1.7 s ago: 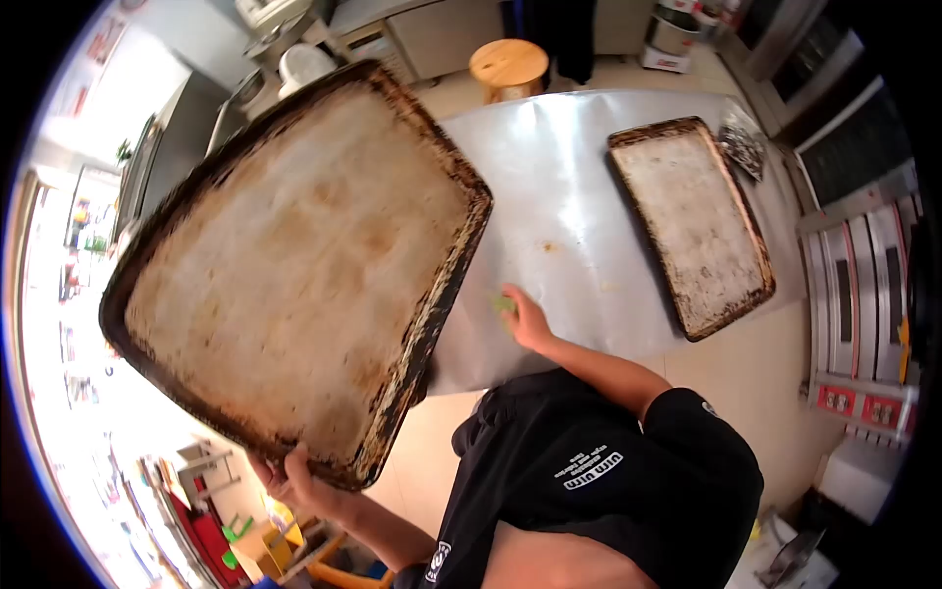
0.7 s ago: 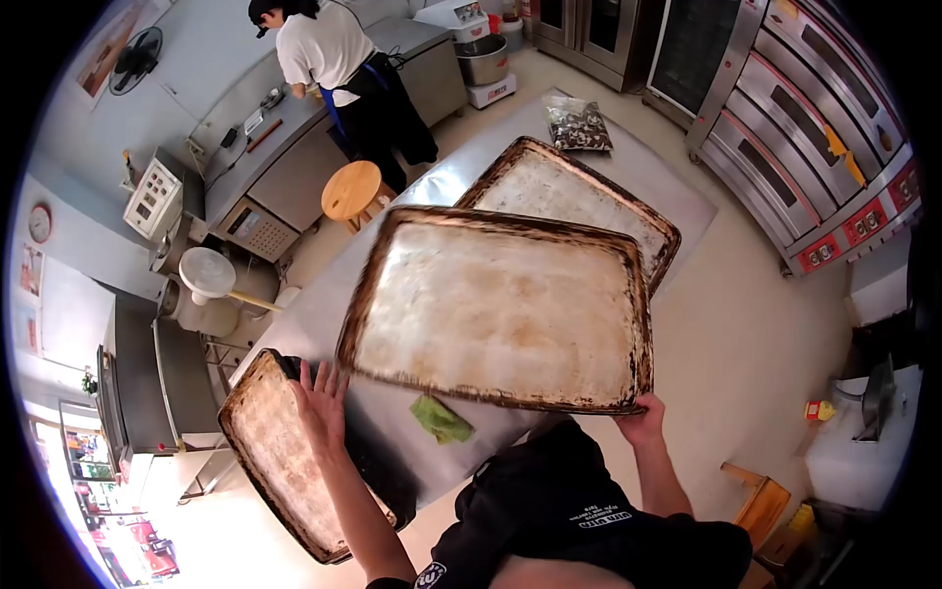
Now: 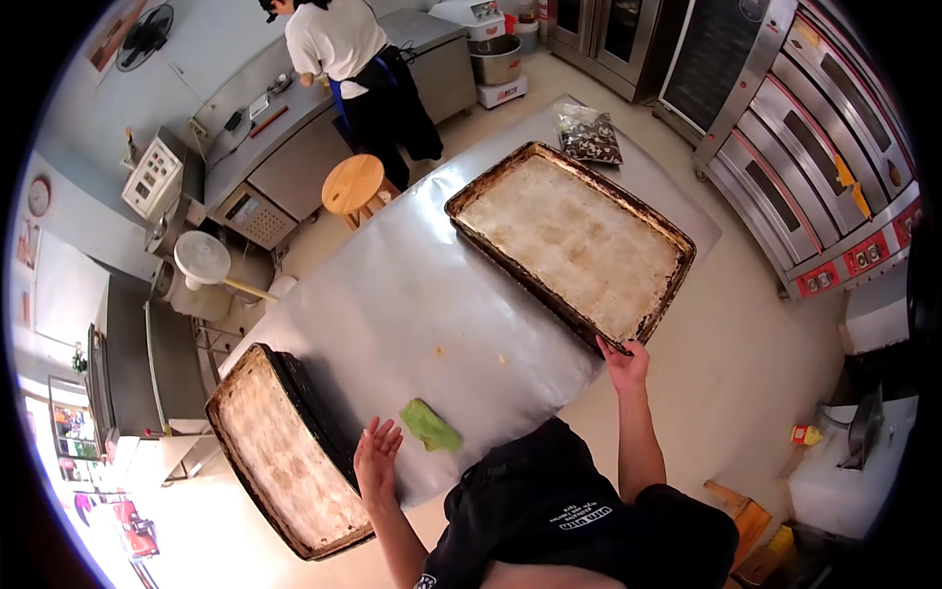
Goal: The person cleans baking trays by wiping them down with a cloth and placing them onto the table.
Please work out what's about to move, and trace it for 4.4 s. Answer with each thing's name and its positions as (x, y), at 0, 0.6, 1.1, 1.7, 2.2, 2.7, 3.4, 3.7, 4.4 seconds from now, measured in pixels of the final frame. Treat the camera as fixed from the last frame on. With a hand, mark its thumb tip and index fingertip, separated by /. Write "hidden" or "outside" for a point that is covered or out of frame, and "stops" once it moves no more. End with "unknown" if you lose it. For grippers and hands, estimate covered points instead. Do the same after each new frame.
stained metal baking tray: (574, 243) (528, 253) stops
stained metal baking tray: (287, 456) (287, 456) (287, 456) (290, 467) (257, 490) (248, 494) (251, 456) (257, 443) (266, 470)
green cleaning cloth: (430, 426) (430, 426) (430, 426) (417, 419) (390, 417) (417, 428) (430, 394) (295, 479) (274, 350)
left hand: (363, 431)/(376, 418) (370, 484)/(382, 483) (355, 534)/(373, 539) (360, 528)/(375, 530) (296, 571)/(303, 563) (292, 582)/(287, 574) (271, 549)/(247, 536) (269, 538)/(239, 522) (301, 567)/(267, 550)
right hand: (626, 342)/(624, 339) (606, 339)/(608, 339) (429, 453)/(410, 432) (430, 443)/(408, 427) (407, 420)/(393, 415) (423, 429)/(408, 419) (431, 401)/(423, 386) (327, 486)/(300, 482) (282, 368)/(265, 353)

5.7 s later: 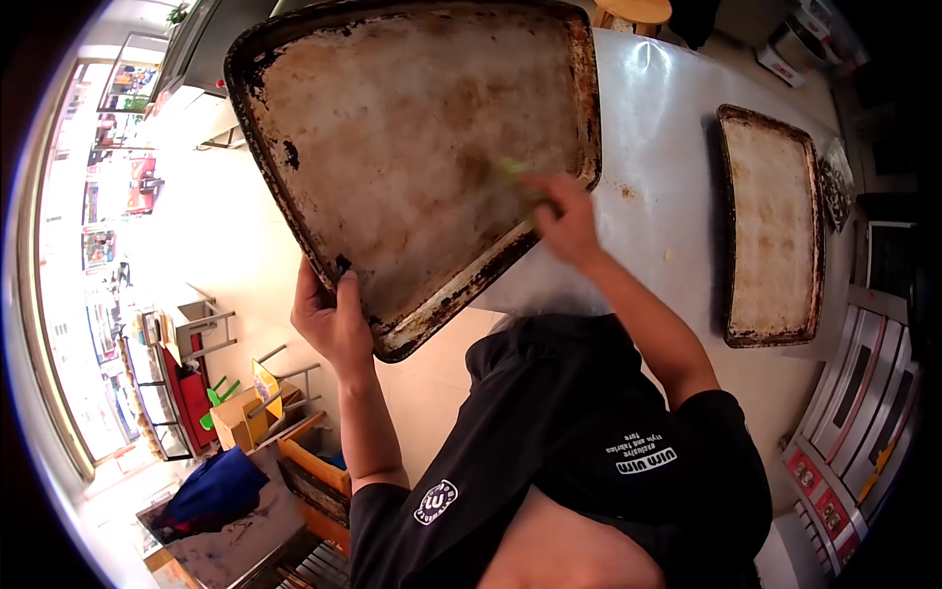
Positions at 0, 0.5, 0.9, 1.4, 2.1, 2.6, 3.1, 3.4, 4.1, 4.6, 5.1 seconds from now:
green cleaning cloth: (512, 174) (559, 166) (455, 164) (413, 145) (327, 238) (563, 197) (370, 244) (282, 56) (579, 93) (574, 79) (586, 147)
left hand: (347, 272)/(326, 240) (348, 273)/(330, 238) (352, 267)/(331, 243) (356, 296)/(322, 258) (335, 267)/(316, 239) (329, 280)/(301, 245) (330, 267)/(295, 233) (342, 294)/(302, 252) (346, 333)/(321, 300) (351, 345)/(330, 317) (349, 339)/(329, 310)
right hand: (539, 212)/(517, 189) (562, 186)/(558, 160) (476, 186)/(459, 155) (467, 166)/(440, 140) (367, 248)/(324, 222) (574, 216)/(559, 205) (415, 278)/(372, 265) (335, 115)/(279, 91) (583, 111)/(586, 87) (578, 98)/(583, 70) (585, 161)/(585, 149)

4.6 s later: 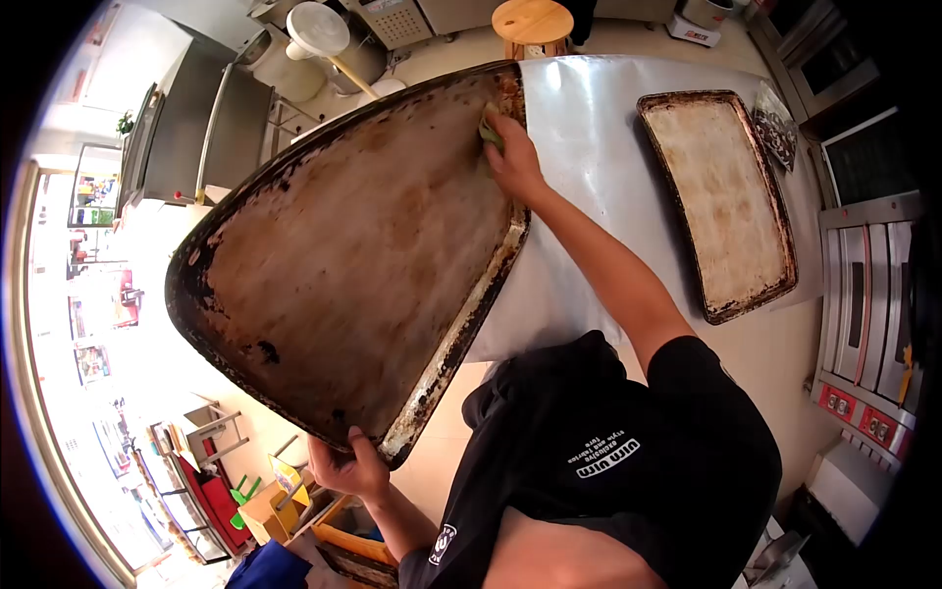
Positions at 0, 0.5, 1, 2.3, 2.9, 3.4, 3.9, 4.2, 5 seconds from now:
stained metal baking tray: (368, 253) (367, 243) (380, 229) (418, 232) (710, 240) (766, 216) (646, 153) stops
dark-speckled metal baking tray: hidden hidden hidden hidden (335, 263) (335, 263) (335, 263) (335, 263) (308, 308)
green cleaning cloth: (490, 130) (521, 187) (544, 300) (544, 300) (544, 300) (544, 300) (544, 300) (544, 300) (544, 274)
left hand: (350, 431)/(326, 412) (346, 427)/(323, 407) (347, 420)/(307, 396) (296, 391)/(289, 365) (419, 235)/(455, 228) (464, 272)/(487, 274) (432, 333)/(448, 337) (389, 377)/(402, 389) (336, 401)/(348, 409)
right hand: (498, 149)/(496, 120) (522, 202)/(520, 191) (551, 225)/(570, 199) (626, 219)/(603, 222) (704, 384)/(708, 366) (733, 324)/(735, 320) (749, 308)/(762, 309) (585, 316)/(586, 300) (564, 284)/(554, 276)

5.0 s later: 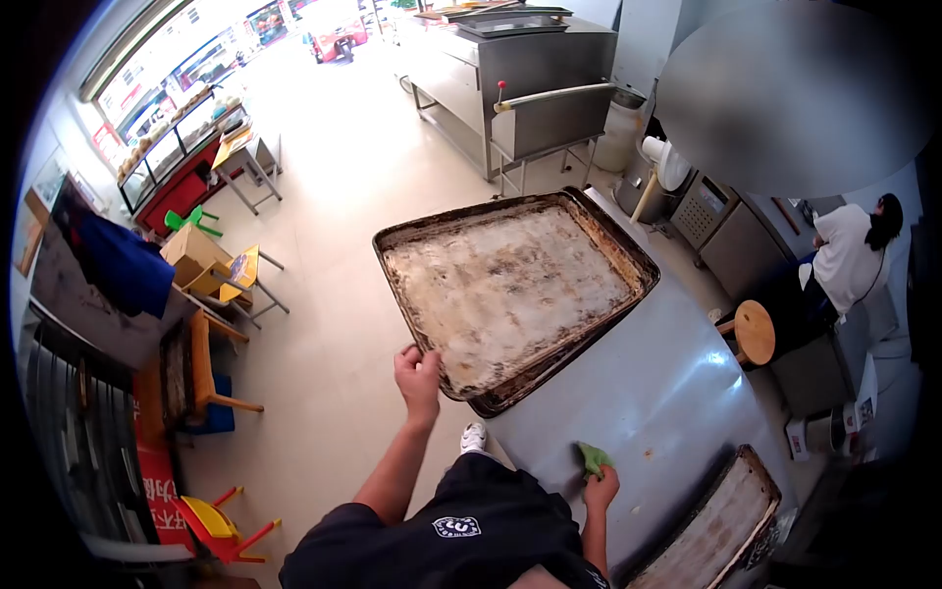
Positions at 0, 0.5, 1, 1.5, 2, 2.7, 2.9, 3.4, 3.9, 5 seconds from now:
dark-speckled metal baking tray: (508, 292) (512, 296) (538, 247) (585, 256) (608, 259) (572, 273) (568, 273) (581, 269) (580, 268) (575, 250)
green cleaning cloth: (593, 459) (576, 421) (570, 400) (573, 392) (574, 222) (679, 275) (667, 264) (608, 214) (651, 284) (598, 295)
left hand: (436, 352)/(431, 366) (437, 348)/(434, 327) (404, 340)/(402, 294) (493, 289)/(502, 237) (518, 299)/(537, 239) (457, 330)/(471, 279) (456, 333)/(465, 282) (477, 308)/(493, 253) (484, 306)/(490, 255) (509, 260)/(511, 212)
right hand: (595, 478)/(596, 468) (592, 434)/(589, 406) (584, 391)/(586, 366) (584, 387)/(589, 381) (558, 268)/(561, 231) (681, 280)/(687, 272) (647, 320)/(650, 315) (608, 257)/(624, 229) (631, 297)/(643, 287) (589, 319)/(601, 299)

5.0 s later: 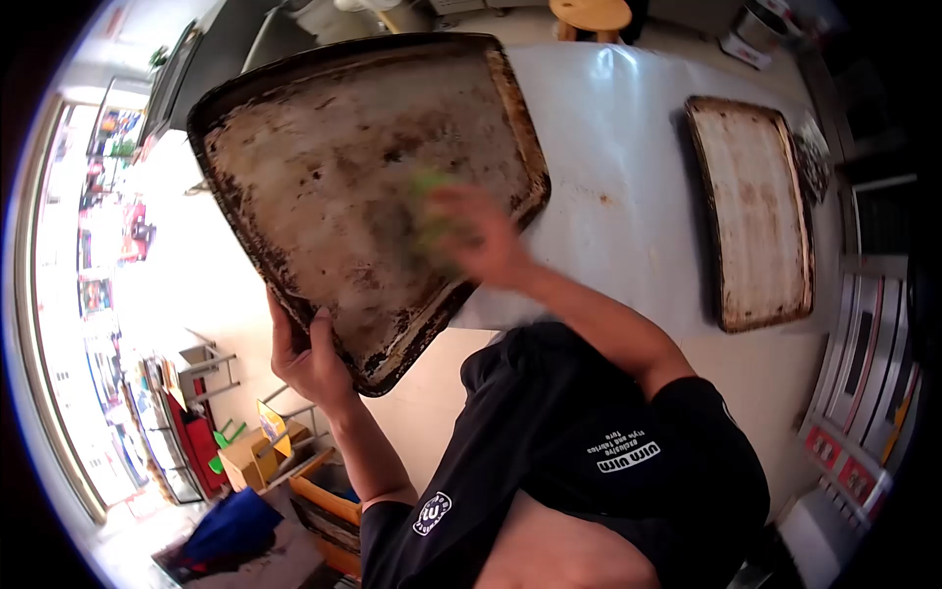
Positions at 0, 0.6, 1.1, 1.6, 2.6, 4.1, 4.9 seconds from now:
dark-speckled metal baking tray: (375, 194) (379, 217) (371, 219) (378, 219) (371, 202) (380, 196) (417, 167)
green cleaning cloth: (433, 209) (390, 227) (515, 204) (357, 352) (388, 108) (541, 182) hidden
left hand: (321, 315)/(276, 282) (324, 331)/(280, 293) (321, 329)/(280, 303) (310, 309)/(272, 285) (336, 351)/(294, 315) (343, 368)/(307, 346) (384, 410)/(324, 405)
right hand: (448, 240)/(434, 214) (429, 256)/(408, 240) (526, 211)/(519, 200) (376, 377)/(363, 371) (394, 151)/(381, 124) (552, 189)/(545, 175) (508, 116)/(535, 107)

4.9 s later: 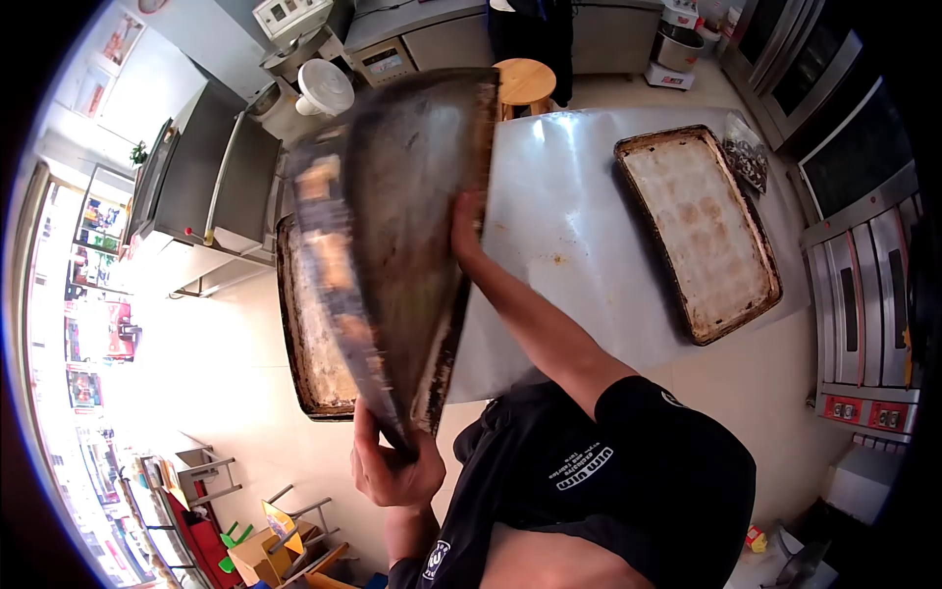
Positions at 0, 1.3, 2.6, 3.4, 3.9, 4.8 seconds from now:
dark-speckled metal baking tray: (400, 250) (574, 263) (700, 230) stops
stained metal baking tray: (315, 336) (315, 336) (315, 336) (315, 336) (301, 317) (318, 309)
green cleaning cloth: hidden hidden (541, 317) (532, 319) (534, 325) (549, 281)
left hand: (405, 422)/(360, 408) (377, 314)/(357, 279) (392, 414)/(403, 429) (380, 414)/(393, 424) (383, 404)/(392, 420) (311, 439)/(305, 425)
right hand: (465, 199)/(485, 188) (664, 346)/(661, 343) (575, 307)/(582, 297) (544, 336)/(549, 312) (544, 337)/(544, 321) (559, 270)/(540, 269)

